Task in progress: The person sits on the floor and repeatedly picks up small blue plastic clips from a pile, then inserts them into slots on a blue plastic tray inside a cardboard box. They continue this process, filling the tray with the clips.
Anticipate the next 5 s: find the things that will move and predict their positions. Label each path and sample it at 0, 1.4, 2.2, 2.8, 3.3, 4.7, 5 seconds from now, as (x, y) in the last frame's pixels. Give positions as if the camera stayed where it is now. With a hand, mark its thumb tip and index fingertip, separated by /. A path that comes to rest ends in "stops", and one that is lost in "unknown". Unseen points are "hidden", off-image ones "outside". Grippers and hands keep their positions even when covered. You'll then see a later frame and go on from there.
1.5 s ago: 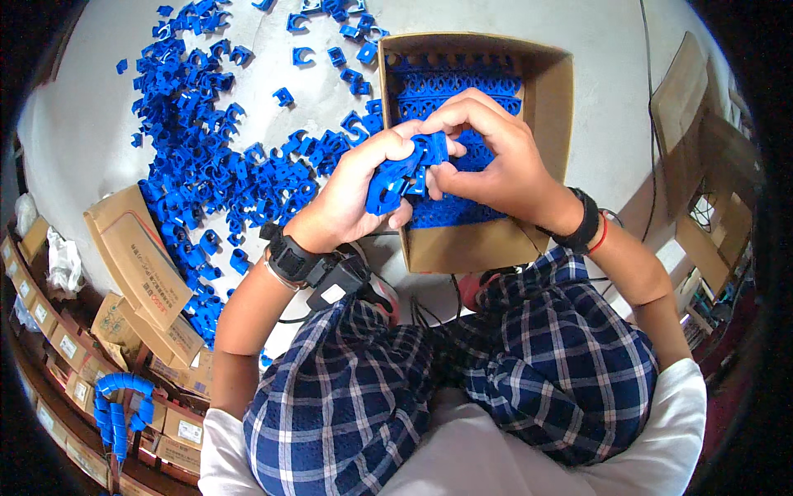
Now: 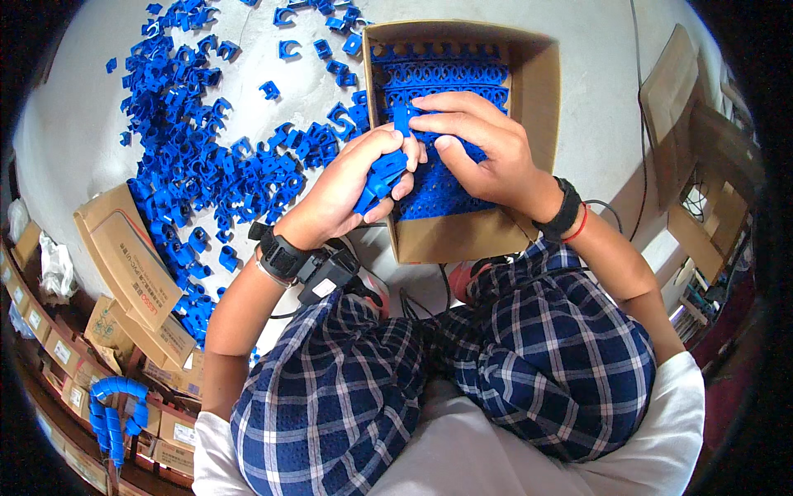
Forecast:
blue plastic clip: (403, 117) (426, 65) (414, 141) (432, 150) (423, 137) (388, 53) (387, 51)
left hand: (393, 125)/(417, 159) (393, 125)/(410, 159) (386, 122)/(414, 139) (412, 132)/(432, 136) (416, 141)/(415, 154) (419, 144)/(421, 163) (418, 145)/(421, 163)
right hand: (438, 138)/(419, 125) (449, 109)/(436, 77) (447, 171)/(423, 152) (415, 168)/(418, 133) (441, 171)/(437, 147) (408, 95)/(396, 56) (407, 94)/(396, 57)

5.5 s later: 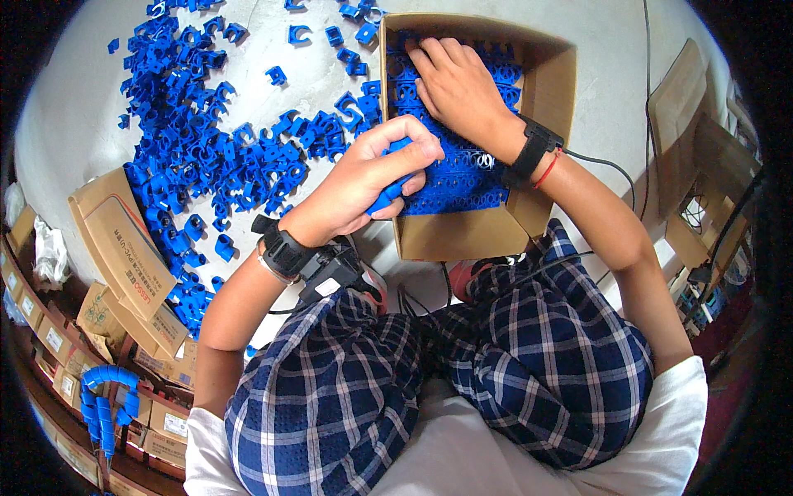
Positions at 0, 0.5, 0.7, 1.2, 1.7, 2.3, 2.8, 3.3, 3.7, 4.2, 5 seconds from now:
handful of blue plastic clips: (390, 186) (306, 91) (329, 85) hidden hidden hidden hidden hidden hidden hidden hidden
left hand: (428, 141)/(426, 157) (330, 83)/(316, 80) (346, 81)/(336, 65) (347, 79)/(351, 61) (417, 103)/(417, 68) (412, 103)/(407, 75) (413, 98)/(411, 86) (411, 105)/(409, 94) stops
right hand: (422, 81)/(416, 53) (426, 78)/(416, 47) (426, 78)/(416, 47) (427, 71)/(418, 47) (468, 83)/(454, 49) (431, 70)/(411, 41) (415, 67)/(409, 52) (411, 63)/(417, 62) (411, 62)/(411, 55) (419, 65)/(406, 50) (415, 66)/(402, 49)

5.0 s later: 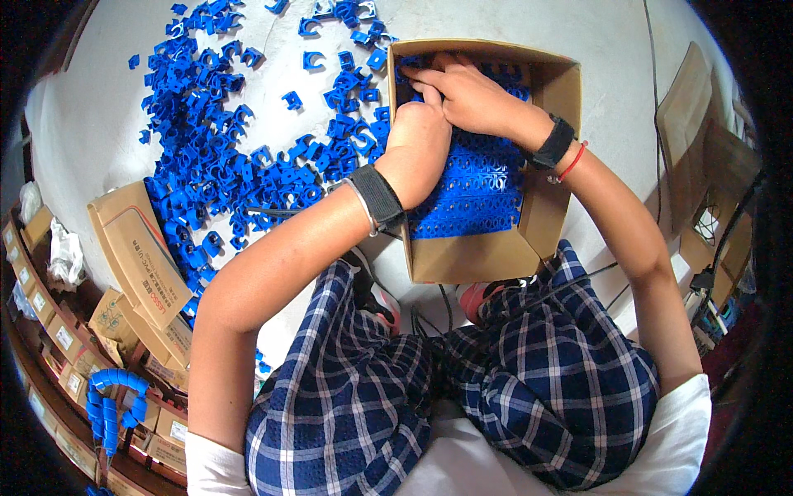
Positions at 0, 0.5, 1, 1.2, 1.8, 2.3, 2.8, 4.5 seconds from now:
blue plastic clip: hidden hidden hidden hidden hidden hidden (517, 14) (488, 64)
left hand: (425, 130)/(424, 114) (425, 125)/(421, 101) (430, 130)/(432, 115) (443, 126)/(455, 102) (444, 138)/(458, 106) (430, 124)/(427, 109) (423, 121)/(429, 86) (431, 119)/(428, 83)
right hand: (425, 91)/(412, 74) (433, 92)/(431, 80) (429, 80)/(417, 71) (394, 77)/(380, 67) (369, 93)/(355, 82) (348, 42)/(317, 40) (526, 12)/(525, 17) (539, 97)/(513, 65)

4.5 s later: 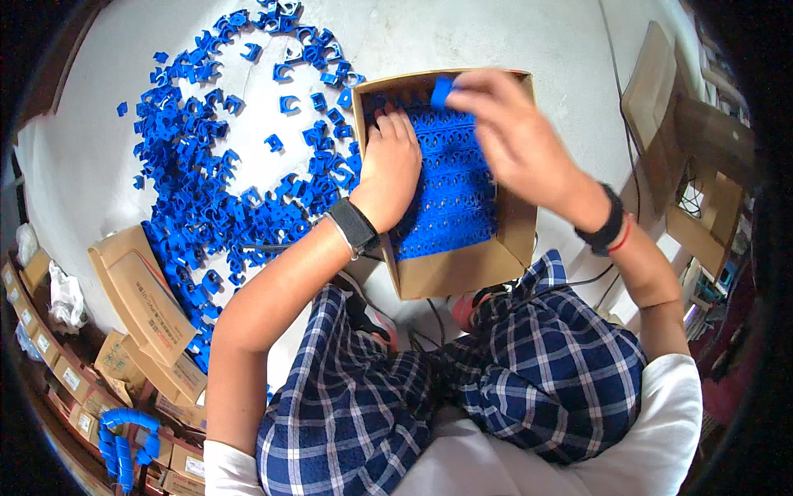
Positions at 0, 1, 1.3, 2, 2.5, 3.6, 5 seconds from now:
blue plastic clip: (442, 92) (410, 96) (410, 96) hidden hidden hidden hidden
left hand: (402, 146)/(395, 112) (403, 143)/(395, 116) (402, 146)/(395, 123) (402, 144)/(395, 119) (402, 146)/(395, 115) (399, 149)/(391, 126) (282, 104)/(283, 79)
right hand: (493, 114)/(465, 89) (425, 117)/(417, 100) (425, 115)/(418, 98) (417, 120)/(406, 100) (412, 119)/(407, 103) (406, 126)/(394, 98) (424, 123)/(416, 97)

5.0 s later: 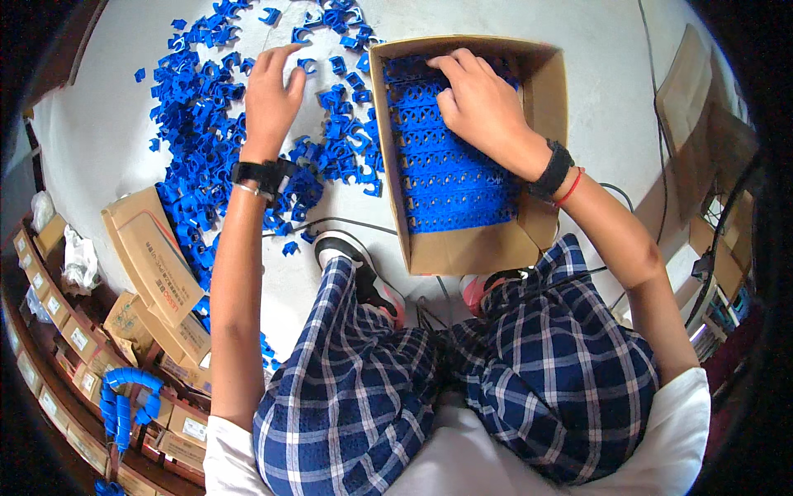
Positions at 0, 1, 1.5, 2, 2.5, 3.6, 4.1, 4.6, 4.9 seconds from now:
blue plastic clip: (306, 67) (426, 85) (461, 75) (452, 58) hidden hidden hidden hidden hidden
left hand: (300, 67)/(302, 42) (422, 99)/(419, 73) (431, 144)/(435, 105) (456, 126)/(448, 79) (450, 121)/(449, 88) (442, 115)/(442, 99) (441, 117)/(442, 91) (441, 117)/(441, 97) (440, 118)/(439, 102)
right hand: (447, 93)/(440, 66) (442, 74)/(420, 73) (470, 96)/(463, 81) (465, 81)/(462, 70) (458, 84)/(463, 80) (456, 91)/(449, 71) (473, 76)/(455, 64) (467, 79)/(451, 65) (459, 80)/(447, 65)

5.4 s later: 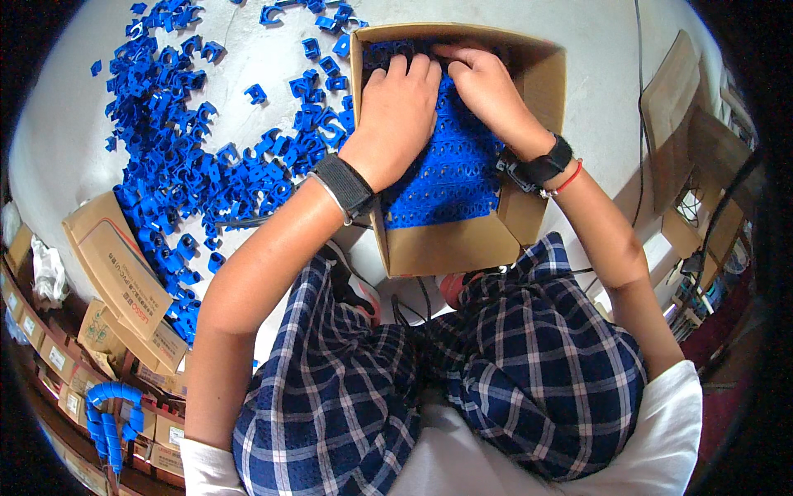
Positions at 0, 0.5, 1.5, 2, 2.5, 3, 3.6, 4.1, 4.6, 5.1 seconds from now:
right hand: (450, 63)/(437, 49) (455, 64)/(441, 47) (440, 71)/(428, 45) (436, 75)/(429, 46) (435, 75)/(426, 49) (436, 71)/(428, 49) (453, 56)/(434, 40) (447, 71)/(429, 49) stops

